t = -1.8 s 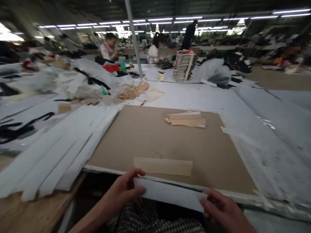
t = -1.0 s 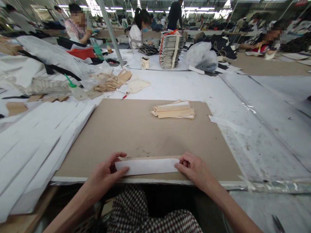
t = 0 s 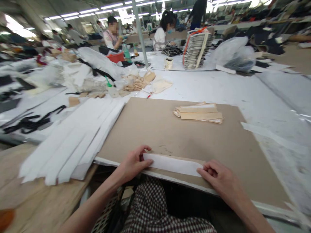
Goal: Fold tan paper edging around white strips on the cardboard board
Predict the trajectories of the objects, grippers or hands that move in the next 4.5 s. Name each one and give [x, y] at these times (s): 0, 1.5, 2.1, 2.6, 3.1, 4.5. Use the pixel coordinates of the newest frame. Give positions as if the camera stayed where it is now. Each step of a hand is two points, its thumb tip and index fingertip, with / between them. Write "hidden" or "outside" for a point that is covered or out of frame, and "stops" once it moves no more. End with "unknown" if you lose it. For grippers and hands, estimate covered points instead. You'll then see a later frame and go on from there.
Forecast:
left hand: [151, 161]/[151, 152] [152, 170]/[159, 167] [148, 168]/[158, 165] [173, 183]/[178, 168] [175, 181]/[176, 168] [195, 177]/[199, 170]
right hand: [199, 169]/[204, 175] [201, 170]/[193, 170] [220, 163]/[214, 164] [179, 189]/[176, 166] [184, 183]/[181, 164] [202, 175]/[202, 163]

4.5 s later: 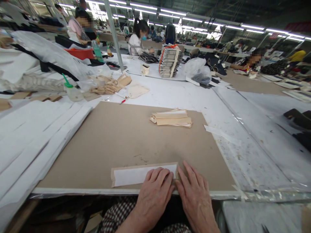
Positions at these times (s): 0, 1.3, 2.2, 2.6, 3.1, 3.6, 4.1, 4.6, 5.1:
left hand: [172, 185]/[175, 177] [171, 184]/[175, 174] [171, 184]/[175, 174] [171, 184]/[174, 175] [171, 184]/[174, 173] [171, 185]/[174, 177] [171, 184]/[174, 177] [170, 180]/[174, 178] [171, 175]/[176, 166]
right hand: [178, 181]/[178, 169] [182, 170]/[184, 161] [184, 177]/[183, 168] [183, 178]/[181, 168] [181, 180]/[176, 168] [184, 178]/[176, 166] [185, 184]/[176, 178] [186, 175]/[179, 173] [186, 171]/[178, 166]

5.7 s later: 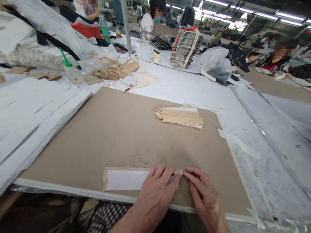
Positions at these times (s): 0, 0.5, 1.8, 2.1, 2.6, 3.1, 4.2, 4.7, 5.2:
left hand: [174, 186]/[181, 175] [174, 187]/[181, 175] [173, 187]/[181, 178] [174, 186]/[182, 178] [173, 182]/[180, 179] [171, 177]/[173, 175] [172, 192]/[177, 184] [172, 190]/[180, 178] [172, 192]/[178, 182]
right hand: [193, 183]/[184, 175] [192, 180]/[182, 173] [194, 179]/[190, 173] [188, 202]/[181, 189] [185, 202]/[179, 186] [186, 202]/[178, 186] [192, 195]/[182, 188] [190, 189]/[181, 178] [188, 188]/[180, 177]

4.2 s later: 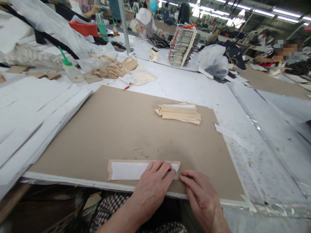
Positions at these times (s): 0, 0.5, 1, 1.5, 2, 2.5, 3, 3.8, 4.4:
left hand: [171, 182]/[176, 174] [171, 180]/[179, 168] [171, 181]/[177, 172] stops
right hand: [190, 183]/[180, 177] [188, 178]/[180, 169] [186, 177]/[179, 167] [190, 178]/[181, 173] [188, 180]/[178, 170] [187, 179]/[178, 171] [186, 175]/[179, 169] [189, 174]/[181, 166] [185, 172]/[178, 167]

